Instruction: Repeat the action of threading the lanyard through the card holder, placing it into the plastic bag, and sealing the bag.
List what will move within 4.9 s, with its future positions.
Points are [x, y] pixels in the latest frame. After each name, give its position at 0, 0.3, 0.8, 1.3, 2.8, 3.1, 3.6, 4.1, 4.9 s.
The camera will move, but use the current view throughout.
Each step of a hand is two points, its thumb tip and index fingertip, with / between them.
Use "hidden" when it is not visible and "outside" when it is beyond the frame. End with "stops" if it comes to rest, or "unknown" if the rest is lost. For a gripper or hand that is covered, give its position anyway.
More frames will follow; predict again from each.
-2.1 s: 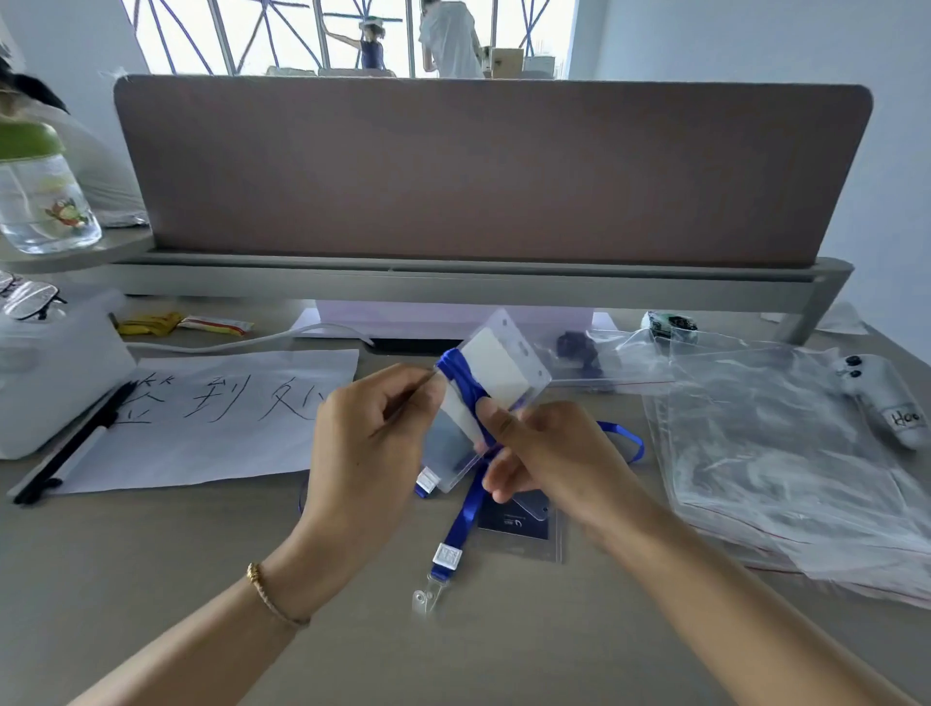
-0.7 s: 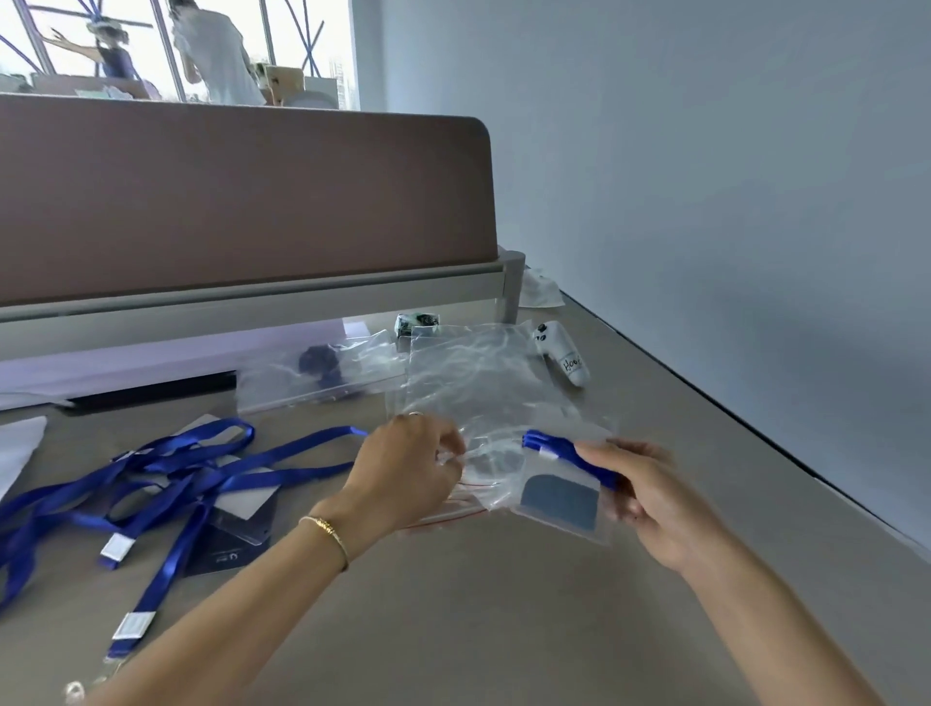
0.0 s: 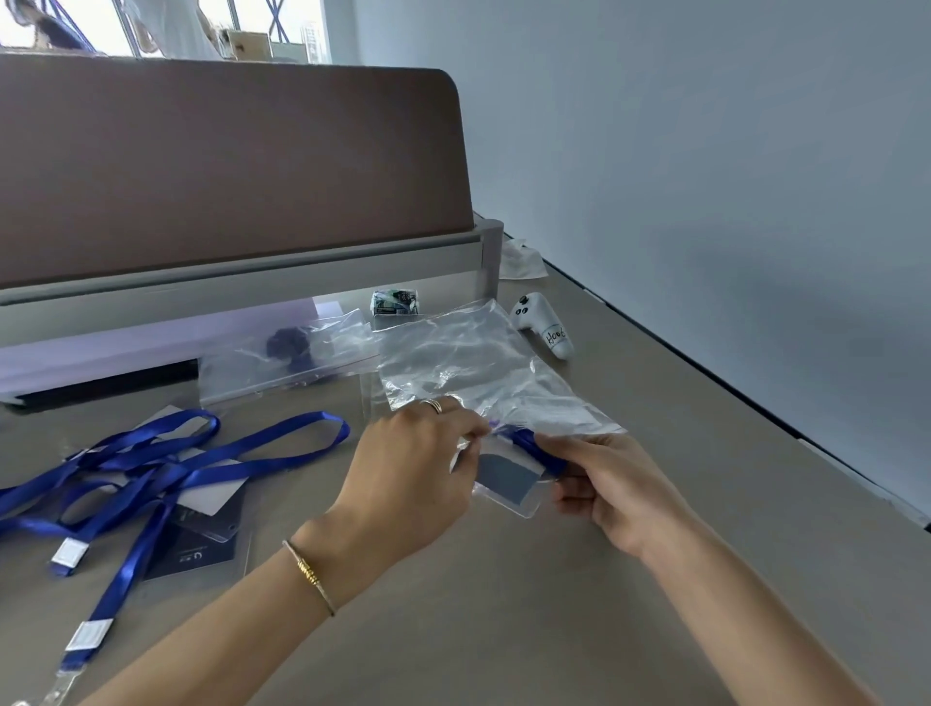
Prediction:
clear card holder with grey-and-white card and blue lanyard: [516, 466] [514, 437] [507, 442] [492, 369] [479, 604] [472, 577] [473, 606] [467, 617] [491, 608]
clear zip bag with red seal: [480, 378] [478, 389] [491, 398] [479, 361] [458, 481] [456, 525] [439, 524] [438, 531] [468, 546]
left hand: [473, 440]/[488, 433] [473, 471]/[503, 449] [433, 466]/[472, 430] [392, 367]/[395, 359] [309, 303]/[306, 267] [440, 497]/[458, 494] [440, 581]/[452, 542] [442, 562]/[437, 506] [382, 434]/[383, 424]
right hand: [532, 439]/[527, 452] [529, 451]/[523, 449] [577, 423]/[585, 405] [578, 361]/[575, 362] [560, 306]/[559, 264] [486, 489]/[475, 499] [469, 594]/[464, 571] [445, 563]/[444, 492] [453, 433]/[448, 408]

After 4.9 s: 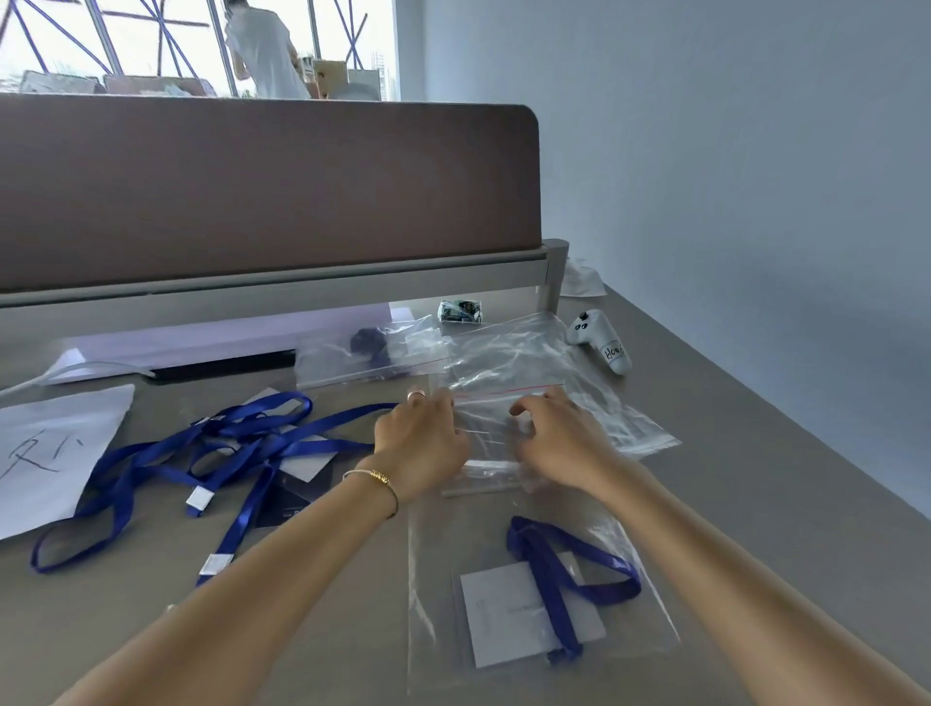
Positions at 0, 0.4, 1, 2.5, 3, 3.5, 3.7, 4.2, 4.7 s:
clear card holder with grey-and-white card and blue lanyard: [544, 597] [535, 590] [528, 573] stops
clear zip bag with red seal: [524, 539] [516, 531] [511, 502] [513, 502] [515, 505] [512, 506] [511, 505] [506, 503] [504, 502]
left hand: [453, 427]/[452, 418] [422, 394]/[421, 386] [433, 367]/[430, 333] [429, 369]/[433, 360] [434, 370]/[438, 372] [421, 372]/[426, 375] [446, 370]/[445, 363] [420, 374]/[429, 375] [422, 370]/[429, 371]
right hand: [516, 432]/[511, 409] [533, 400]/[519, 404] [455, 373]/[449, 372] [445, 376]/[451, 374] [445, 375]/[450, 374] [474, 375]/[461, 375] [464, 375]/[454, 377] [451, 372]/[452, 371] [471, 364]/[470, 363]

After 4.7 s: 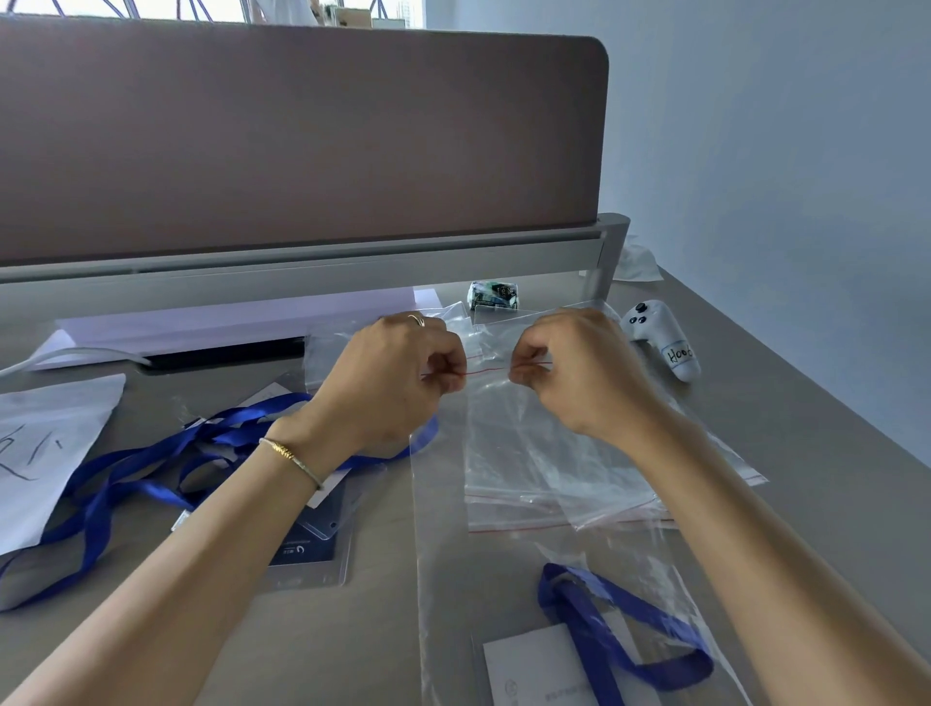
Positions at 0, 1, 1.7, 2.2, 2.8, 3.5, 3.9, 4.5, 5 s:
clear card holder with grey-and-white card and blue lanyard: [579, 654] [573, 649] [566, 643] [568, 641] [565, 666] [570, 698] [539, 568] [535, 556] [573, 538]
clear zip bag with red seal: [550, 550] [540, 543] [534, 537] [539, 532] [552, 603] [555, 636] [548, 550] [549, 524] [568, 534]
left hand: [453, 378]/[461, 382] [442, 373]/[442, 374] [434, 368]/[437, 370] [453, 364]/[458, 357] [525, 496]/[534, 491] outside/[549, 622] [474, 553]/[498, 532] [508, 608]/[515, 509] [490, 534]/[496, 502]
right hand: [512, 371]/[511, 371] [561, 368]/[553, 367] [579, 371]/[560, 365] [593, 355]/[569, 353] [585, 496]/[557, 491] outside/[571, 625] [620, 528]/[593, 530] [592, 609]/[554, 505] [638, 523]/[630, 539]

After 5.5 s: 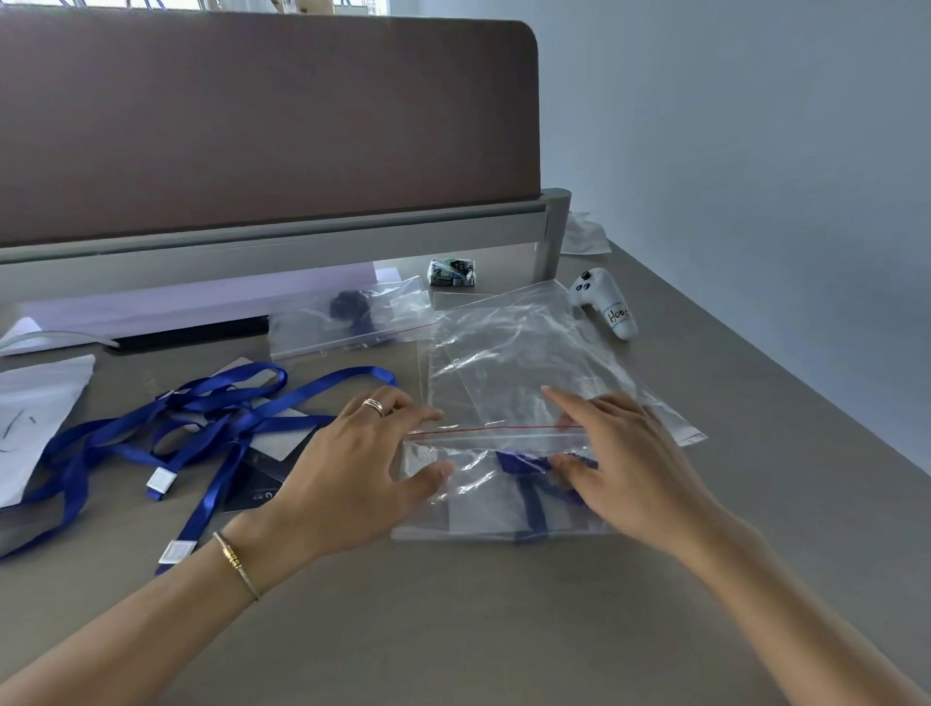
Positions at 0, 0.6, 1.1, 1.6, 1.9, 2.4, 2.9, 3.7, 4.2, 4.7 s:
clear card holder with grey-and-white card and blue lanyard: [509, 495] [512, 491] [468, 425] [373, 326] [350, 308] stops
clear zip bag with red seal: [502, 483] [503, 483] [463, 414] [365, 323] [346, 306] stops
clear card holder with white card: [278, 444] [278, 444] [278, 444] [278, 444] [278, 444] [278, 444] [271, 447] [288, 464] [234, 455] [88, 428]
blue lanyard with clear clip: [145, 432] [145, 432] [145, 432] [145, 432] [145, 432] [145, 432] [145, 432] [145, 432] [145, 432] [131, 509]
left hand: [453, 462]/[445, 410] [442, 457]/[436, 448] [403, 413]/[398, 418] [293, 347]/[273, 303] [263, 328]/[285, 317] [281, 336]/[287, 319] [242, 479]/[252, 449] [234, 481]/[232, 443] [211, 462]/[215, 437] [39, 410]/[35, 418]
right hand: [547, 453]/[545, 380] [552, 446]/[554, 444] [534, 443]/[534, 423] [454, 320]/[447, 325] [420, 298]/[407, 295] [418, 296]/[432, 274] [278, 479]/[282, 453] [285, 540]/[274, 484] [212, 380]/[224, 395] [187, 528]/[136, 512]

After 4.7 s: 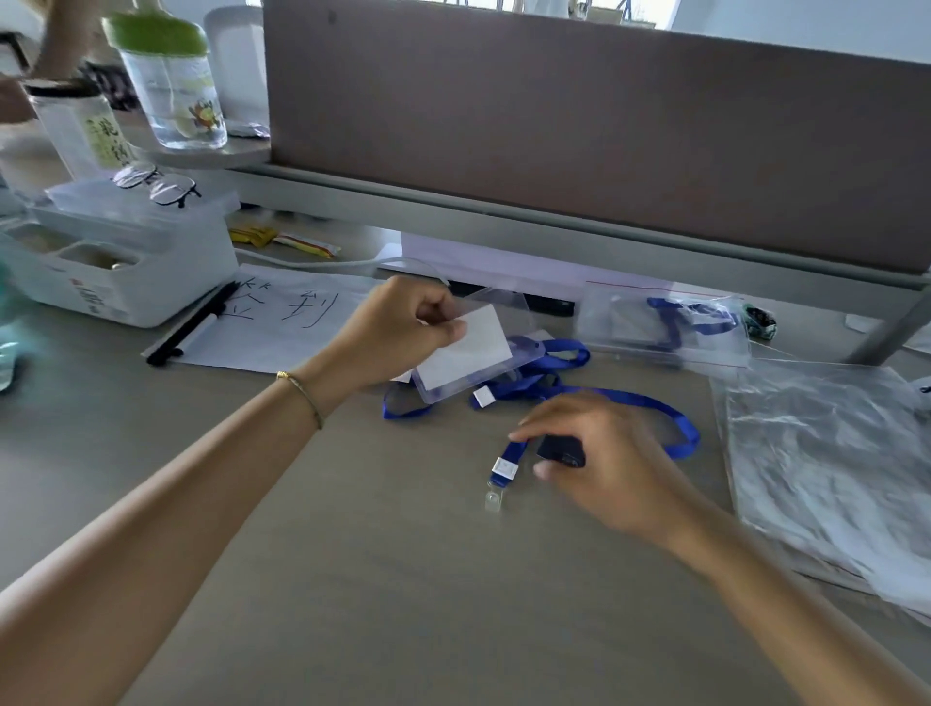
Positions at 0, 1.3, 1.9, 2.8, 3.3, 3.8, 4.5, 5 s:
clear card holder with white card: [468, 349] [513, 346] [516, 336] [476, 310] [491, 454] [462, 401] [452, 274] [481, 423]
blue lanyard with clear clip: [521, 429] [552, 346] [558, 352] [507, 318] [495, 413] [512, 345] [493, 273] [501, 375]
blue lanyard with white buckle: [589, 396] [589, 396] [589, 396] [589, 396] [589, 396] [589, 396] [531, 459] [588, 453]
left hand: [462, 325]/[454, 330] [500, 345]/[522, 346] [501, 329]/[531, 323] [463, 273]/[474, 279] [511, 395]/[511, 401] [475, 334]/[480, 356] [427, 240]/[445, 243] [500, 361]/[509, 373]
right hand: [536, 461]/[508, 432] [554, 329]/[536, 342] [544, 336]/[529, 363] [510, 383]/[505, 414] [529, 386]/[548, 408] [538, 346]/[553, 384] [508, 369]/[522, 423] [525, 391]/[542, 419]

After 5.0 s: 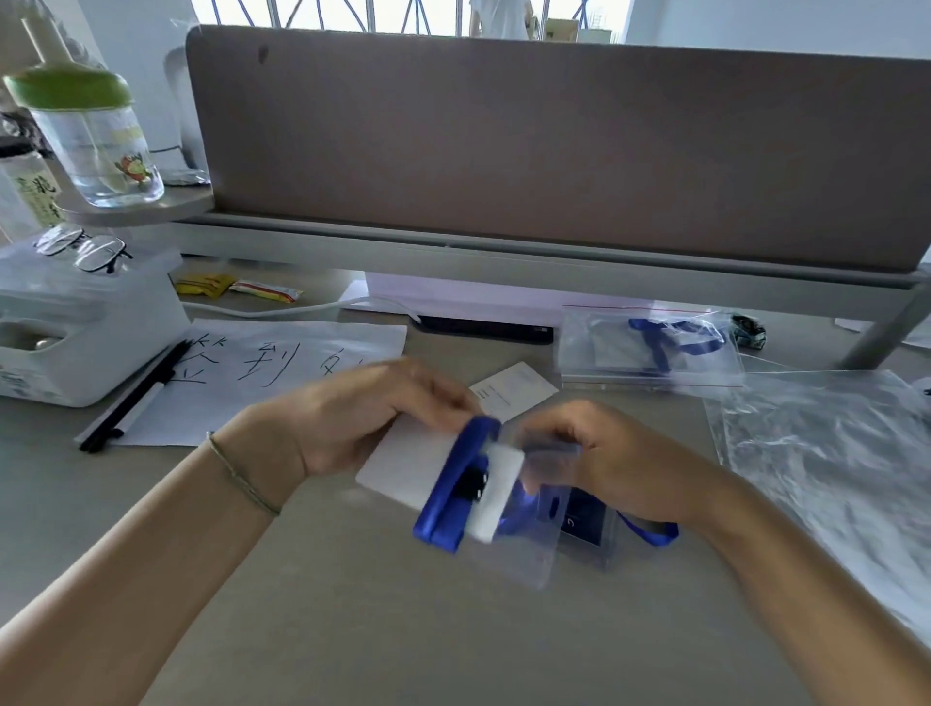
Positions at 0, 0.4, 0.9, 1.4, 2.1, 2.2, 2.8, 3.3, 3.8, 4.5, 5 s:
clear card holder with white card: [458, 492] [472, 515] [383, 465] [380, 460] [393, 511] [400, 512] [437, 543] [451, 445] [495, 374] [737, 442] outside
blue lanyard with clear clip: [458, 483] [463, 503] [396, 451] [390, 449] [390, 497] [398, 499] [438, 520] [469, 437] [499, 361] [761, 412] outside
blue lanyard with white buckle: [582, 512] [587, 496] [589, 408] [608, 442] [615, 439] [611, 435] [643, 464] stops
left hand: [468, 431]/[481, 444] [483, 447]/[485, 463] [406, 424]/[410, 434] [406, 400]/[405, 418] [424, 446]/[411, 462] [434, 452]/[420, 467] [467, 473]/[457, 493] [448, 390]/[457, 413] [460, 348]/[473, 365] [631, 412]/[675, 421] outside
right hand: [502, 458]/[525, 486] [516, 468]/[515, 459] [601, 393]/[583, 411] [650, 426]/[597, 398] [511, 450]/[513, 465] [544, 432]/[529, 439] [521, 450]/[535, 483] [493, 404]/[527, 471] [514, 388]/[514, 454] [810, 437]/[790, 490] outside

